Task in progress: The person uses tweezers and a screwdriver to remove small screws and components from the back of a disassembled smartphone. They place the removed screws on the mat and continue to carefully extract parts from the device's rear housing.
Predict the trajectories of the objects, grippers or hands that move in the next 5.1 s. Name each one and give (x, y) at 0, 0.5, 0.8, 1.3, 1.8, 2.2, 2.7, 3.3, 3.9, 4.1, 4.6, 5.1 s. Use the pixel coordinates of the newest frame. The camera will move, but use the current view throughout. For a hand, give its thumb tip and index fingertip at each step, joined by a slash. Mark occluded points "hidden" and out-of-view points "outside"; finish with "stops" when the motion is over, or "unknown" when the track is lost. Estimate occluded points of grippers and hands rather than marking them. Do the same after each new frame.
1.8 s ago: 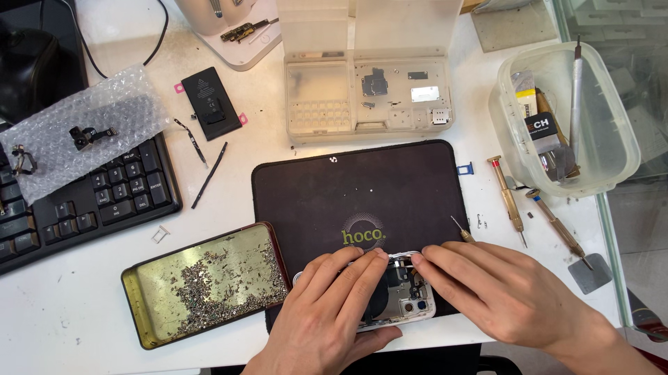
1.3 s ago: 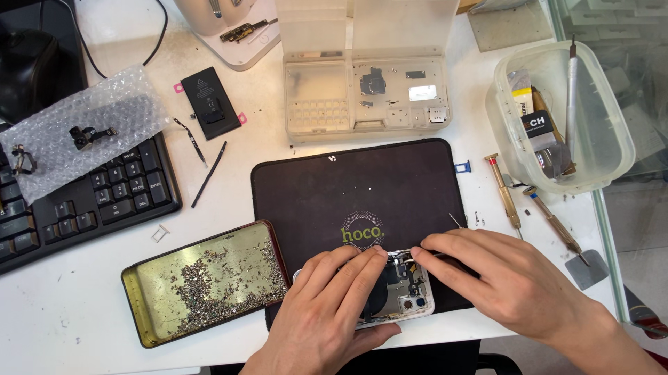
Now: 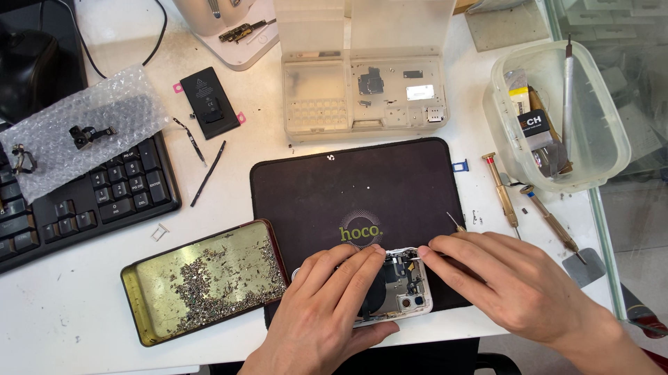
curved metal tweezers: (430, 253) (458, 242) (477, 250) (469, 267) (470, 263) (475, 268) stops
brass precision screwdriver: (458, 227) (458, 227) (458, 227) (458, 227) (489, 253) (537, 272) (455, 303) (434, 293) (433, 290) (428, 287) stops
left hand: (394, 333)/(377, 252) (393, 332)/(376, 250) (392, 329)/(385, 253) (400, 322)/(393, 255) (404, 320)/(393, 259) (408, 320)/(394, 257) (409, 320)/(398, 256) stops
right hand: (452, 279)/(428, 248) (473, 259)/(437, 235) (468, 262)/(455, 236) (456, 272)/(454, 250) (483, 269)/(489, 242) (520, 270)/(536, 260) (442, 299)/(460, 294) (430, 304)/(441, 300) (426, 306)/(437, 300) (410, 311)/(427, 298) (419, 306)/(431, 291) (416, 306)/(425, 291)

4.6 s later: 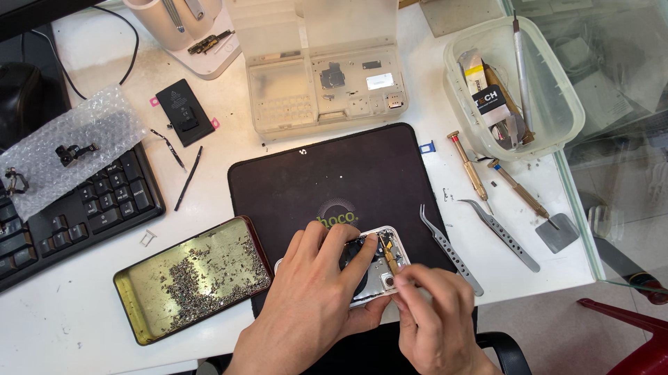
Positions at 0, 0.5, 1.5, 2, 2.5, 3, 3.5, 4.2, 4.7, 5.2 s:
curved metal tweezers: (450, 250) (450, 250) (450, 250) (450, 250) (450, 250) (450, 250) (450, 250) (448, 246) (446, 240) (437, 245)
brass precision screwdriver: (395, 267) (394, 267) (397, 267) (398, 270) (395, 255) (506, 257) (480, 253) (440, 196) stops
left hand: (385, 304)/(372, 240) (384, 303)/(372, 241) (384, 303)/(373, 241) (378, 304)/(371, 241) (378, 301)/(371, 240) (384, 303)/(371, 246) (393, 298)/(372, 254) (390, 301)/(375, 261) (392, 302)/(362, 244) (389, 301)/(364, 247)
right hand: (396, 289)/(404, 273) (395, 291)/(398, 274) (398, 295)/(405, 271) (397, 295)/(396, 280) (391, 306)/(390, 292) (528, 284)/(524, 265) (495, 307)/(476, 275) (465, 264)/(453, 239) (469, 264)/(448, 229) (460, 276)/(434, 253)

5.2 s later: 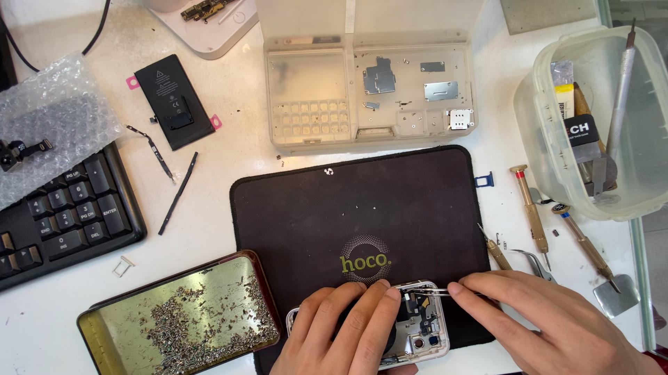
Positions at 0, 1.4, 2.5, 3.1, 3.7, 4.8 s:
white smartphone rear housing: (390, 325) (391, 323) (391, 324) (390, 322) (389, 320) (381, 313)
curved metal tweezers: (475, 297) (482, 297) (480, 290) (481, 288) (488, 288) (511, 316)
left hand: (417, 362)/(388, 289) (417, 365)/(386, 289) (418, 359)/(388, 289) (418, 356)/(388, 287) (416, 359)/(387, 288) (363, 337)/(353, 316)
right hand: (491, 324)/(463, 294) (495, 331)/(464, 289) (492, 317)/(454, 291) (490, 308)/(458, 287) (484, 305)/(458, 278) (479, 300)/(477, 286)

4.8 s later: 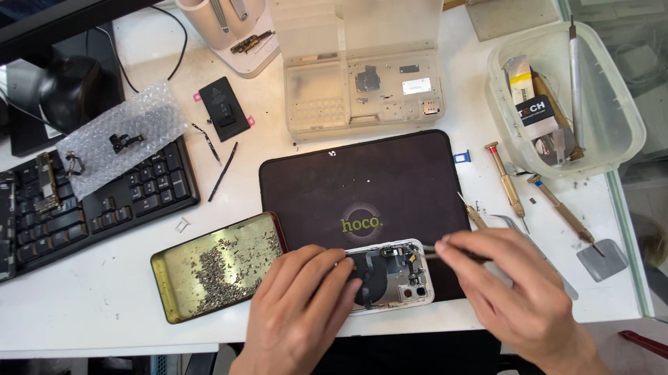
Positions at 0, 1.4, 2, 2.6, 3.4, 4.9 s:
white smartphone rear housing: (376, 276) (359, 275) (362, 279) (364, 277) (364, 277) (376, 267)
curved metal tweezers: (470, 255) (426, 290) (465, 295) (472, 293) (467, 273) (463, 278)
black wireless charging coil: (368, 278) (359, 289) (365, 296) (352, 303) hidden (43, 212)
left hand: (354, 284)/(345, 262) (339, 312)/(345, 274) (348, 315)/(341, 299) (334, 329)/(329, 311) (25, 230)/(9, 228) (381, 274)/(372, 245)
right hand: (458, 260)/(448, 240) (428, 305)/(396, 280) (455, 302)/(442, 279) (453, 291)/(448, 268) (456, 272)/(458, 253) (450, 283)/(450, 258)

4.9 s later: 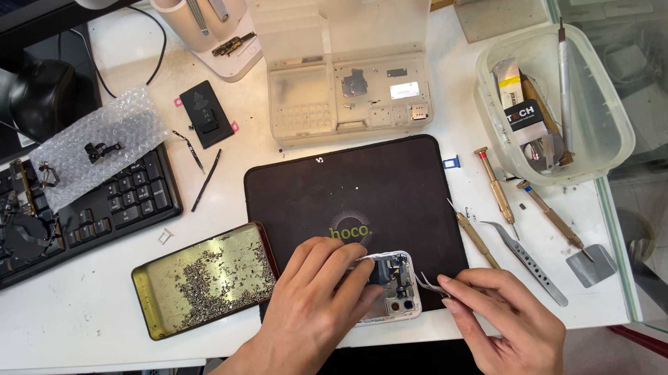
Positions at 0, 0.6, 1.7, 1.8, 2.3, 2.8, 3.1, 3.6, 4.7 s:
white smartphone rear housing: (372, 288) (371, 290) (358, 287) (358, 286) (369, 287) stops
curved metal tweezers: (463, 298) (464, 300) (465, 300) (465, 299) (465, 297) (463, 303) (442, 293) (423, 295) (417, 291)
left hand: (377, 295)/(366, 265) (377, 298)/(370, 272) (372, 306)/(377, 283) (374, 306)/(380, 281) (379, 313)/(373, 281) (381, 319)/(371, 283) (388, 330)/(367, 266) (389, 328)/(369, 270) (388, 331)/(371, 273)
right hand: (450, 302)/(450, 276) (450, 304)/(450, 279) (452, 303)/(448, 277) (451, 302)/(447, 277) (451, 300)/(447, 276) (450, 300)/(446, 281) (427, 292)/(424, 256) (457, 333)/(438, 295) (443, 332)/(428, 296)

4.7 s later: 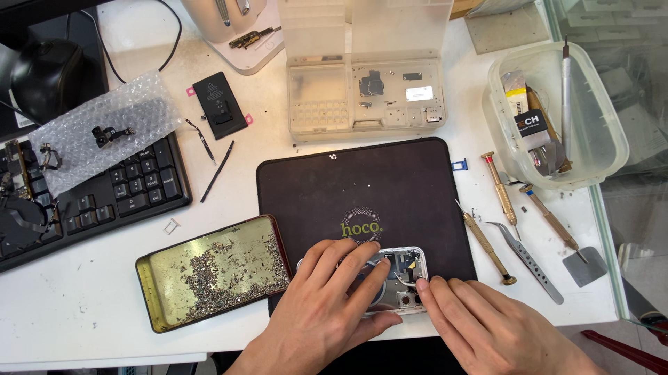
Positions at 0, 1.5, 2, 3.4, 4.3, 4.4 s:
curved metal tweezers: (420, 286) (425, 289) (455, 297) (448, 314) stops
right hand: (445, 325)/(431, 291) (451, 335)/(436, 289) (471, 318)/(463, 294) (440, 294)/(417, 261) (440, 289)/(418, 259) (439, 288)/(420, 260)

